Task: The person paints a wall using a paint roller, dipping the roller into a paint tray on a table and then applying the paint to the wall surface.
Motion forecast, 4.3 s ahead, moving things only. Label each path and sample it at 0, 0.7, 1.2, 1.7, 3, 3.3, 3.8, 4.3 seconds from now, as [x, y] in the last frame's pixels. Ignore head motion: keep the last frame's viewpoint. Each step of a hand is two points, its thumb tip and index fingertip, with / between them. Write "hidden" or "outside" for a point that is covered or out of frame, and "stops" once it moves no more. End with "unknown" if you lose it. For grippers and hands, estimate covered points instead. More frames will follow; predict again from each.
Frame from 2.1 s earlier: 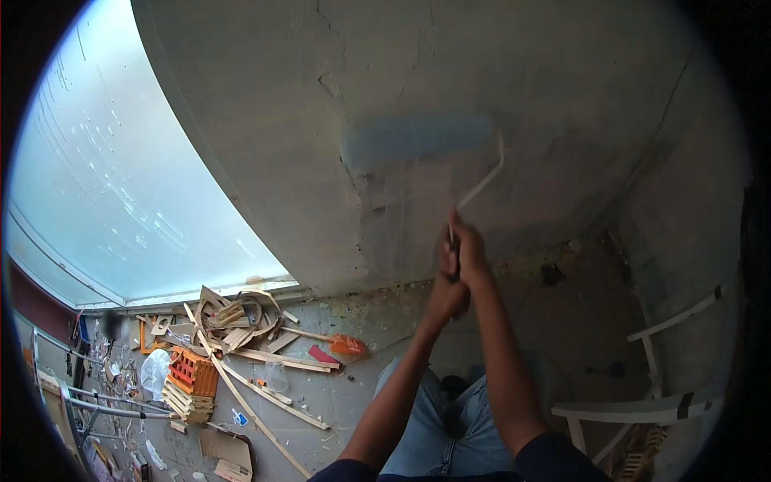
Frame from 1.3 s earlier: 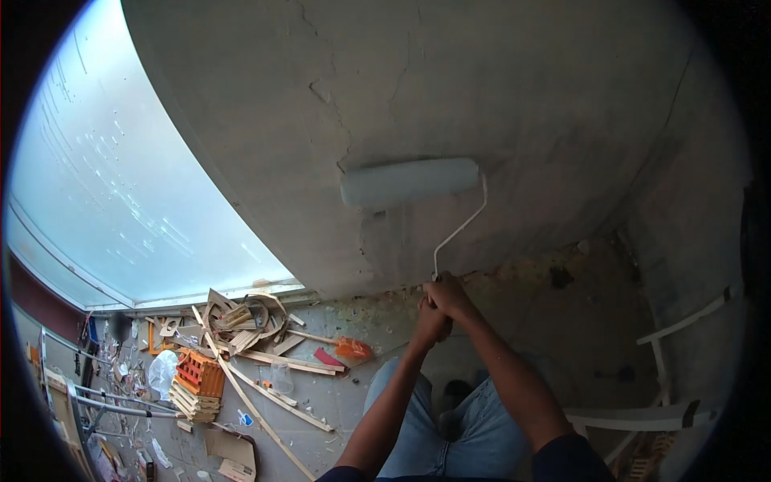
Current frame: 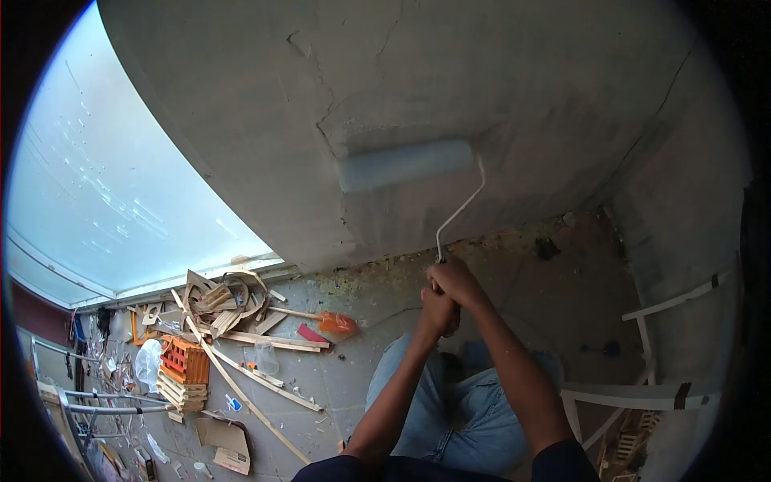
pale blue paint roller: [406, 164] [405, 169] [403, 176] [410, 169] [409, 136] [402, 192] [404, 181] [421, 91]
left hand: [454, 283]/[446, 290] [457, 288]/[454, 297] [443, 285]/[440, 292] [453, 280]/[447, 287] [448, 267]/[442, 274] [439, 293]/[436, 301] [443, 279]/[440, 282] [465, 234]/[462, 243]
right hand: [432, 277]/[436, 284] [434, 276]/[437, 283] [422, 272]/[425, 277] [432, 263]/[440, 266] [427, 255]/[432, 258] [418, 283]/[423, 289] [428, 268]/[431, 273] [440, 211]/[444, 217]

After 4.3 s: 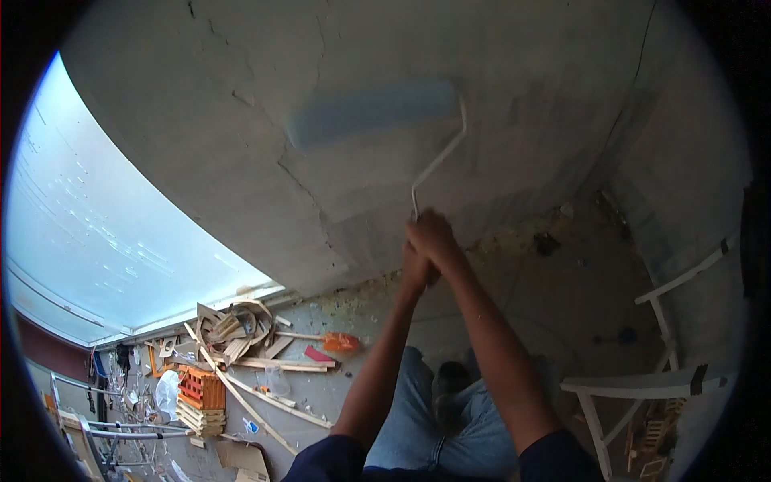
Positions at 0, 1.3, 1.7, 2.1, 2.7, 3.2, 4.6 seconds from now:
pale blue paint roller: [375, 111] [363, 177] [360, 192] [351, 166] [384, 239] [350, 209] [368, 249]
left hand: [437, 245]/[438, 254] [428, 289]/[427, 297] [416, 301]/[411, 299] [400, 293]/[386, 263] [436, 320]/[439, 321] [409, 301]/[414, 309] [418, 318]/[424, 327]
right hand: [409, 225]/[416, 230] [392, 271]/[400, 281] [389, 287]/[398, 293] [382, 240]/[378, 268] [414, 281]/[419, 305] [386, 264]/[393, 291] [398, 286]/[403, 310]

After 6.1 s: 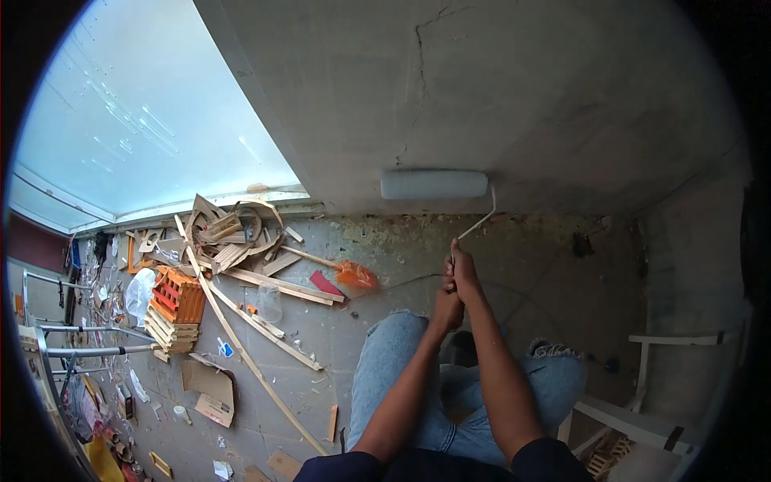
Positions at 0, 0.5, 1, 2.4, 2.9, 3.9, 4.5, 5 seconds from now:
pale blue paint roller: [434, 184] [432, 200] [430, 190] [446, 176] [449, 183] [437, 208] [445, 191] [449, 194]

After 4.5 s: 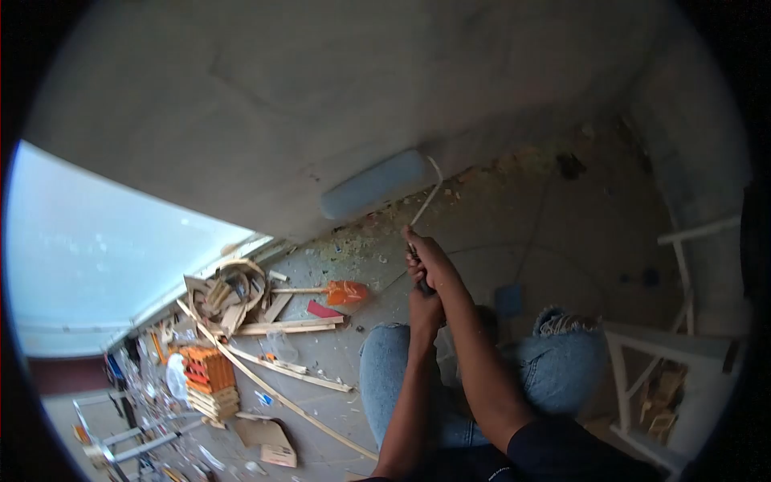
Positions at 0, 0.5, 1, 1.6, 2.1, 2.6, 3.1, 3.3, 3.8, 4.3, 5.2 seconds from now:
pale blue paint roller: [373, 184] [380, 185] [387, 193] [364, 182] [371, 202] [374, 209] [387, 200] [381, 194] [380, 205] [374, 206] [366, 201]
left hand: [445, 278]/[438, 284] [445, 279]/[439, 287] [437, 289]/[431, 298] [427, 271]/[427, 281] [419, 279]/[421, 286] [432, 285]/[429, 293] [439, 277]/[438, 288] [436, 273]/[437, 285] [433, 279]/[430, 287] [425, 281]/[424, 289] [427, 284]/[422, 291]
right hand: [407, 224]/[414, 256] [406, 232]/[406, 261] [410, 235]/[410, 262] [403, 229]/[412, 258] [399, 238]/[406, 263] [403, 242]/[412, 266] [413, 232]/[421, 256] [413, 230]/[420, 257] [408, 237]/[414, 262] [402, 240]/[408, 264] [400, 241]/[399, 263]

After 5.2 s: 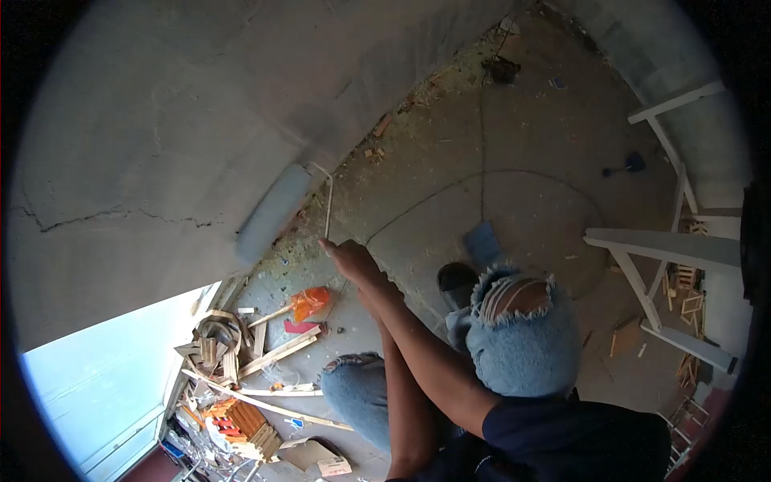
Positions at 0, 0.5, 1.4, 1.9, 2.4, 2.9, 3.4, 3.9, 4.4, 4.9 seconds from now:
pale blue paint roller: [273, 213] [259, 210] [263, 219] [270, 231] [262, 239] [258, 237] [317, 183] [304, 178] [303, 203] [278, 199]
left hand: [375, 270]/[377, 277] [369, 267]/[372, 273] [358, 280]/[366, 283] [355, 284]/[361, 287] [345, 294]/[351, 299] [349, 295]/[354, 301] [411, 252]/[411, 260] [406, 235]/[408, 241] [383, 257]/[389, 262] [372, 265]/[377, 273]
right hand: [323, 240]/[338, 259] [310, 240]/[333, 265] [306, 247]/[328, 271] [305, 254]/[326, 276] [302, 259]/[319, 280] [306, 265]/[323, 283] [361, 211]/[379, 234] [352, 202]/[375, 227] [340, 220]/[358, 242] [328, 232]/[346, 257]

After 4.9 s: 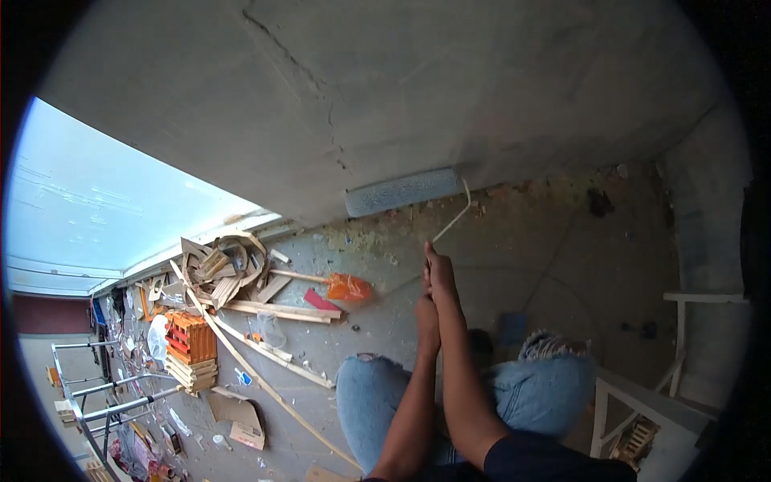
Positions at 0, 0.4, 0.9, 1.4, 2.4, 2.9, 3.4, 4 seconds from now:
pale blue paint roller: [404, 192] [399, 203] [470, 204] [575, 141] [566, 100] [580, 70] outside [558, 99]
left hand: [442, 293]/[437, 301] [436, 297]/[432, 304] [491, 325]/[480, 325] [569, 300]/[556, 299] [605, 238]/[595, 229] [628, 236]/[617, 224] [669, 218]/[657, 196] [597, 258]/[585, 254]
right hand: [429, 246]/[431, 274] [422, 247]/[423, 273] [491, 277]/[485, 306] [599, 247]/[580, 272] [593, 186]/[585, 196] [618, 172]/[609, 183] [660, 121]/[646, 135] [581, 184]/[568, 209]

